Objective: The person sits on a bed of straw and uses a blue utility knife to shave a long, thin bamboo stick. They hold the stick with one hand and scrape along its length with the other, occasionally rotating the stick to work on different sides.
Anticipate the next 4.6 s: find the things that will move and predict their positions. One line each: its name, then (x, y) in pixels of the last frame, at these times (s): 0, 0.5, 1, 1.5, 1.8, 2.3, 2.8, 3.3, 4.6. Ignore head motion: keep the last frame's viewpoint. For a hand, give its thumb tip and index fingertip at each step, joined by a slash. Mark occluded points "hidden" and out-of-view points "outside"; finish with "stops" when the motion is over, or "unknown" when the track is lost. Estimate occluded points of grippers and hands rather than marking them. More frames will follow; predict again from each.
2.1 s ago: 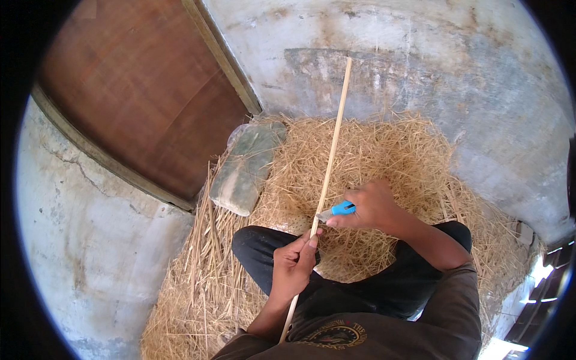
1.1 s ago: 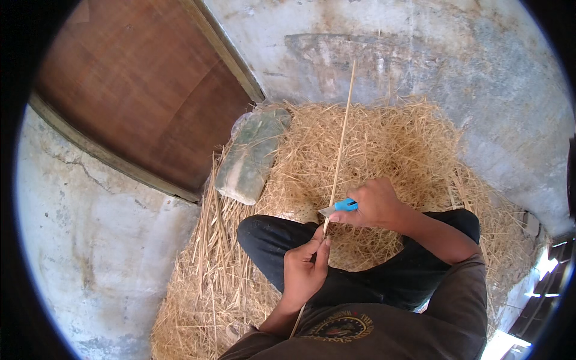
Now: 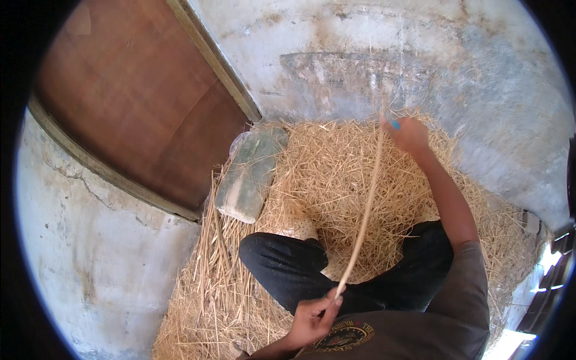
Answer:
thin bamboo stick: (362, 229) (328, 210) (331, 211) (329, 209) (334, 210) (335, 216) (336, 216) (357, 229) (334, 218)
blue utility knife: (395, 125) (359, 205) (346, 211) (355, 206) (353, 216) (351, 209) (355, 207) (394, 138) (344, 231)
left hand: (339, 303)/(342, 291) (318, 245)/(329, 237) (323, 240)/(336, 236) (316, 246)/(331, 242) (322, 247)/(336, 242) (330, 255)/(336, 246) (329, 259)/(335, 249) (334, 293)/(341, 282) (327, 261)/(333, 249)
right hand: (382, 122)/(403, 139) (347, 213)/(370, 205) (337, 228)/(363, 205) (343, 220)/(368, 206) (339, 232)/(365, 216) (339, 218)/(363, 207) (343, 224)/(368, 205) (380, 137)/(397, 150) (335, 243)/(361, 225)

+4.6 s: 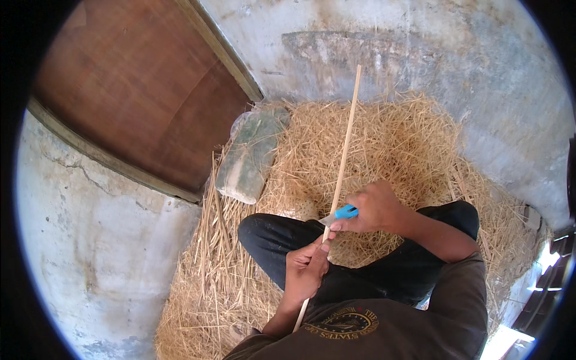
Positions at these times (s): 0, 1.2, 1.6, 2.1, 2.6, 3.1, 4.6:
thin bamboo stick: (336, 198) (342, 206) (344, 200) (338, 200) (352, 213) (272, 225) hidden
blue utility knife: (347, 212) (360, 184) (361, 199) (355, 198) (390, 129) hidden (444, 269)
left hand: (328, 243)/(335, 231) (332, 256)/(338, 242) (328, 254)/(336, 243) (327, 250)/(334, 239) (333, 268)/(342, 256) (264, 260)/(268, 267) (238, 211)/(248, 215)
right hand: (337, 225)/(364, 206) (346, 194)/(374, 186) (348, 209)/(374, 197) (341, 215)/(370, 204) (371, 138)/(396, 147) (459, 126)/(466, 149) (443, 271)/(446, 273)

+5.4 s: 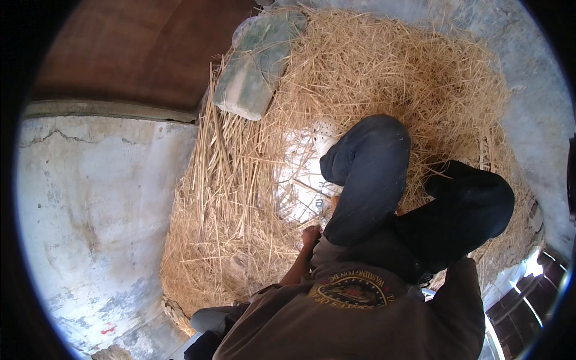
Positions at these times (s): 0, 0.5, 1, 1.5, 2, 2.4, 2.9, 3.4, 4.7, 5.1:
left hand: (320, 226)/(320, 230) (330, 233)/(329, 234) (330, 233)/(329, 233) (315, 225)/(314, 225) (307, 150)/(303, 146) (315, 146)/(310, 141) (319, 145)/(314, 139) (324, 141)/(320, 135) (314, 84)/(317, 73) (275, 95)/(270, 95)
right hand: (454, 233)/(456, 234) (450, 238)/(452, 240) (447, 238)/(449, 240) (441, 241)/(441, 243) (438, 243)/(438, 245) (439, 248)/(438, 251) (438, 251)/(438, 253) (438, 254)/(437, 256) (431, 264)/(432, 264) (435, 264)/(438, 264)

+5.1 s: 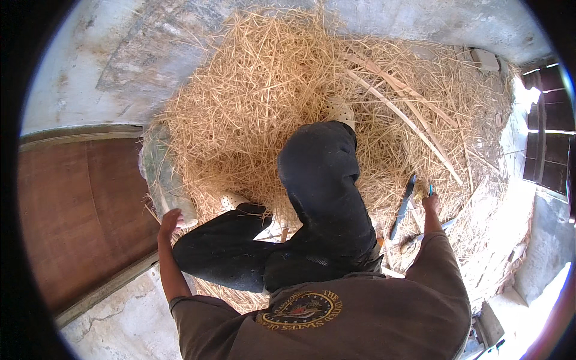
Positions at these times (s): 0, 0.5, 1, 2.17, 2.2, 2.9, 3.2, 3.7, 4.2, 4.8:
blue utility knife: (430, 190) (432, 193) (413, 116) (380, 155) (348, 166) (187, 127) (171, 155) (200, 184) (213, 89) hidden
wide bamboo strip: (409, 123) (409, 123) (416, 125) (240, 319) (225, 323) (175, 292) (151, 270) (151, 230) (153, 243) (115, 233)
left hand: (180, 209)/(181, 209) (182, 208)/(183, 209) (182, 211)/(183, 212) (201, 313)/(159, 314) (206, 310)/(165, 301) (248, 288)/(255, 286) (217, 263)/(227, 243) (203, 222)/(209, 204) (205, 242)/(208, 224) (63, 245)/(61, 226)
right hand: (427, 199)/(432, 195) (427, 201)/(433, 197) (408, 125)/(414, 118) (393, 165)/(390, 147) (364, 174)/(357, 160) (158, 154)/(178, 143) (153, 177)/(166, 170) (194, 199)/(223, 174) (193, 106)/(233, 92) (385, 214)/(386, 216)

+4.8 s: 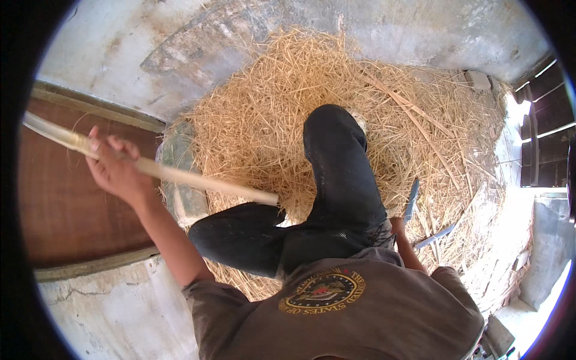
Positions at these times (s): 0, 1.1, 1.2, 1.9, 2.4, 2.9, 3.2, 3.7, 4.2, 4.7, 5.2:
wide bamboo strip: (148, 166) (168, 127) (157, 130) (147, 157) (145, 149) (153, 141) (159, 140) (165, 126) (156, 136) (154, 137) (161, 142)
long metal knife with dark handle: (434, 238) (442, 244) (450, 238) (178, 178) (193, 157) (218, 151) (236, 169) (275, 166) (200, 171) (249, 166) (209, 166)
left hand: (98, 139)/(102, 126) (80, 99)/(101, 95) (70, 101)/(92, 107) (79, 172)/(110, 162) (82, 170)/(116, 159) (82, 154)/(120, 145) (85, 143)/(127, 135) (89, 122)/(132, 120) (85, 142)/(116, 136) (85, 148)/(114, 140) (82, 162)/(117, 157)
right hand: (391, 220)/(392, 222) (429, 243)/(424, 247) (436, 236)/(431, 243) (199, 201)/(209, 201) (225, 190)/(233, 188) (252, 183)/(261, 184) (278, 201)/(284, 199) (282, 184)/(286, 181) (218, 193)/(226, 193) (256, 183)/(262, 185) (216, 191)/(222, 192)

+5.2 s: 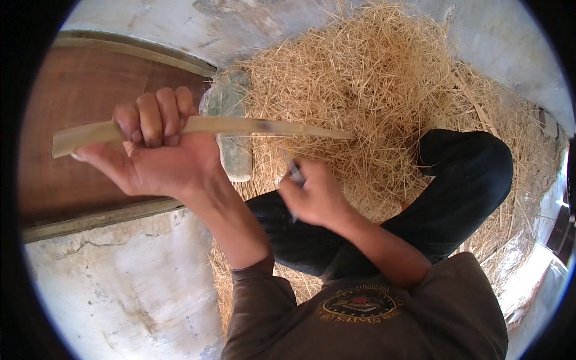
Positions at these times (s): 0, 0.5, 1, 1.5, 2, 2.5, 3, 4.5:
wide bamboo strip: (220, 124) (215, 124) (221, 119) (221, 112) (215, 127) (212, 144) (217, 153) (204, 154)
long metal knife with dark handle: (289, 162) (318, 152) (295, 168) (276, 155) (312, 151) (283, 183) (278, 168) (321, 157)
left hand: (77, 166)/(138, 147) (76, 159)/(134, 136) (81, 159)/(135, 139) (84, 141)/(138, 124) (87, 158)/(140, 150) (97, 169)/(143, 169) (102, 175)/(144, 179) (111, 160)/(148, 175)
right hand: (282, 183)/(288, 183) (311, 172)/(315, 173) (286, 186)/(291, 190) (285, 178)/(291, 179) (307, 177)/(311, 180) (286, 196)/(293, 192) (292, 197)/(300, 194) (313, 186)/(320, 189)

